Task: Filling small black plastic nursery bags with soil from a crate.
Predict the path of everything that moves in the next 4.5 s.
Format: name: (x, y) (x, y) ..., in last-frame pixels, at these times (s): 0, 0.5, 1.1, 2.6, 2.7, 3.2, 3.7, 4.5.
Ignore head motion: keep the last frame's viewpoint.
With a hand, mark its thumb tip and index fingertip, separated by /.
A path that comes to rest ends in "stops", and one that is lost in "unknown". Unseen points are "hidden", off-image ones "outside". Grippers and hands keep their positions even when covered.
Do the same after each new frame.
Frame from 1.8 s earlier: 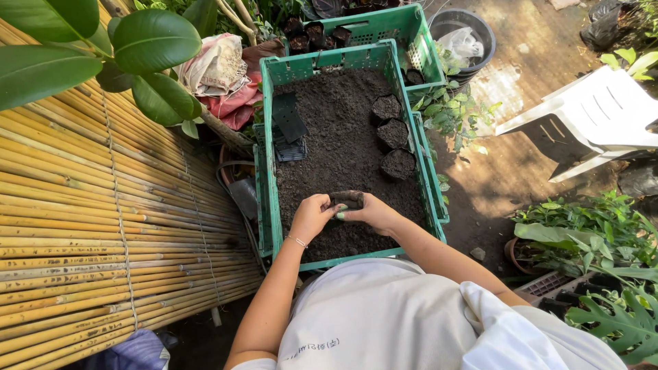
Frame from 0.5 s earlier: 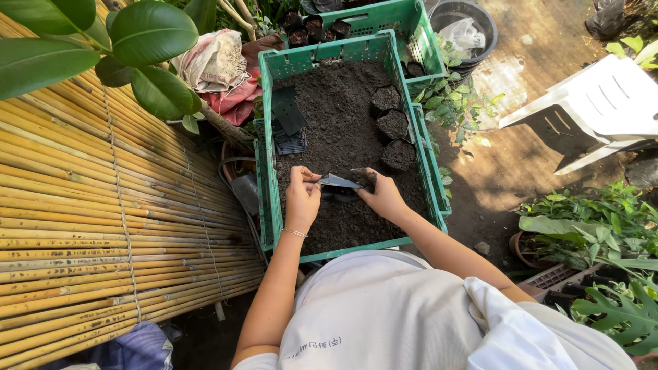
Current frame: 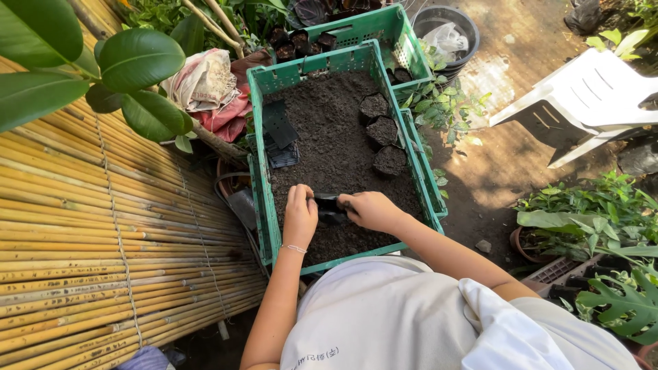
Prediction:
small black plastic nursery bag: (329, 209) (336, 200) (340, 191) (311, 188) (307, 189) (307, 199) (300, 202) (300, 199)
left hand: (312, 199)/(309, 195) (322, 199)/(329, 188) (324, 193)/(325, 186) (298, 203)/(296, 184) (295, 205)/(291, 185) (296, 217)/(294, 198) (292, 219)/(286, 201) (291, 215)/(286, 194)
right hand: (349, 215)/(342, 207) (355, 216)/(339, 214) (359, 210)/(348, 205) (352, 208)/(345, 170) (358, 222)/(349, 173) (365, 214)/(350, 167) (360, 200)/(343, 160) (344, 162)/(326, 148)

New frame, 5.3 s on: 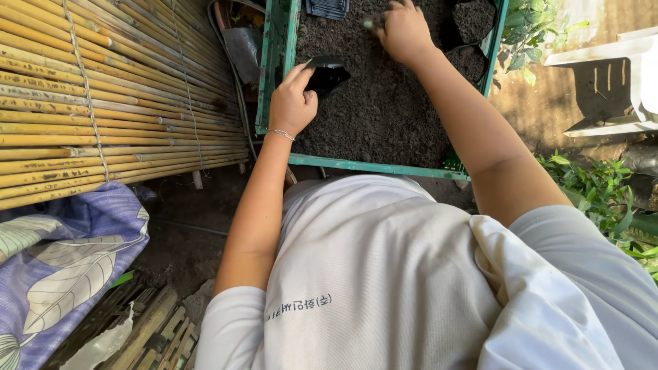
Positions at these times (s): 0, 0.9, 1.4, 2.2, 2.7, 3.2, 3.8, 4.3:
small black plastic nursery bag: (326, 75) (324, 78) (348, 74) (361, 73) (348, 70) (328, 70) (318, 80) (319, 77)
left hand: (306, 90)/(312, 67) (306, 94)/(310, 65) (329, 90)/(336, 54) (344, 90)/(355, 50) (330, 87)/(337, 48) (314, 86)/(315, 46) (306, 94)/(301, 55) (306, 91)/(302, 50)
right hand: (374, 33)/(389, 30) (351, 136)/(348, 98) (373, 99)/(367, 91) (381, 47)/(368, 57) (376, 60)/(368, 64) (362, 166)/(342, 116) (347, 113)/(346, 54) (361, 101)/(363, 75)

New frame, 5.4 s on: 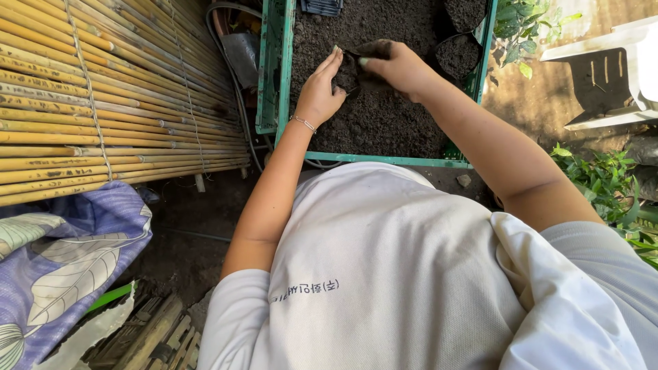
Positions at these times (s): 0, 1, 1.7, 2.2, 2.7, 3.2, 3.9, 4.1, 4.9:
left hand: (338, 89)/(341, 47) (346, 50)/(343, 48) (336, 79)/(345, 65) (343, 57)/(342, 47) (324, 63)/(314, 47) (331, 84)/(340, 63) (335, 82)/(348, 50) (342, 85)/(355, 49) (337, 85)/(349, 52)
right hand: (364, 59)/(359, 56) (366, 43)/(367, 24) (375, 86)/(377, 67) (370, 127)/(377, 109) (348, 153)/(330, 133) (331, 148)/(319, 135) (380, 85)/(377, 81) (379, 46)/(367, 56) (353, 78)/(352, 60)

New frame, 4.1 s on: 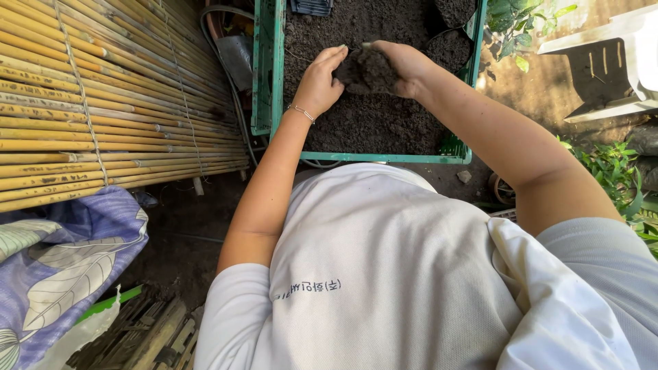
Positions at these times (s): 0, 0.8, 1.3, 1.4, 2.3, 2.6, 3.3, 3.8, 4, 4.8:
left hand: (336, 82)/(348, 46) (331, 82)/(342, 49) (335, 74)/(332, 53) (334, 65)/(325, 54) (328, 77)/(321, 89) (329, 77)/(323, 87) (325, 77)/(315, 92) (333, 84)/(322, 99) stops
right hand: (372, 42)/(361, 52) (347, 75)/(346, 56) (352, 55)/(355, 45) (356, 52)/(353, 40) (374, 76)/(383, 67) (388, 147)/(372, 117) (353, 79)/(351, 54) (349, 64)/(348, 49) (348, 62)/(348, 46) (376, 68)/(376, 59)

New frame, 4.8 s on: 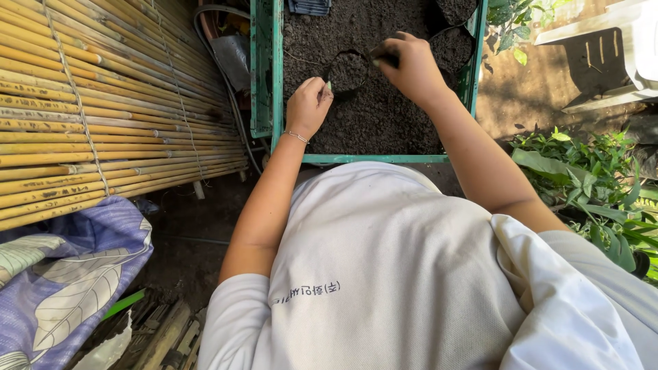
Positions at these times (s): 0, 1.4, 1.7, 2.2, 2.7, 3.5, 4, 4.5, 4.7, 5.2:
small black plastic nursery bag: (347, 74) (456, 87) (453, 89) (451, 92) (447, 86) (458, 86) stops
small black plastic nursery bag: hidden hidden hidden hidden hidden (335, 22) (353, 76) (358, 57) (363, 73) (361, 76)
left hand: (331, 90)/(321, 97) (306, 71)/(312, 75) (306, 72)/(312, 75) (307, 74)/(312, 73) (333, 52)/(327, 42) (335, 39)/(338, 33) (354, 82)/(348, 80) (357, 78)/(354, 71) (358, 81)/(357, 76) (366, 84)/(358, 86)
right hand: (375, 68)/(375, 58) (438, 110)/(450, 76) (436, 109)/(445, 77) (430, 127)/(451, 86) (433, 102)/(425, 84) (378, 99)/(381, 71) (368, 94)/(359, 74) (376, 97)/(365, 70) (374, 95)/(367, 72) (367, 100)/(367, 77)

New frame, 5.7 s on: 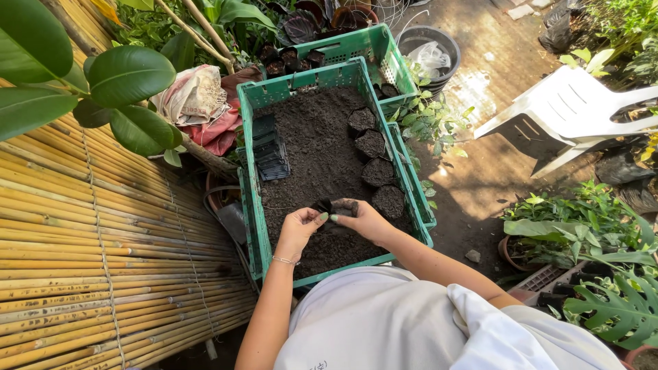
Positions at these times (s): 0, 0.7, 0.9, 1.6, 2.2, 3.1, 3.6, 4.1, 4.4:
small black plastic nursery bag: (324, 209) (332, 200) (331, 199) (313, 210) (326, 213) (295, 221) (302, 232) (301, 222) (295, 212)
left hand: (326, 215)/(324, 219) (332, 213)/(328, 211) (325, 218)/(324, 212) (294, 207)/(277, 196) (319, 228)/(314, 213) (283, 231)/(278, 211) (288, 238)/(289, 221) (290, 223)/(292, 214) (287, 217)/(289, 208)
right hand: (335, 219)/(329, 208) (334, 216)/(337, 208) (340, 214)/(342, 209) (336, 237)/(327, 227) (348, 216)/(335, 203) (361, 257)/(333, 214) (321, 171)/(326, 166) (325, 87)/(329, 82) (348, 70)/(356, 68)

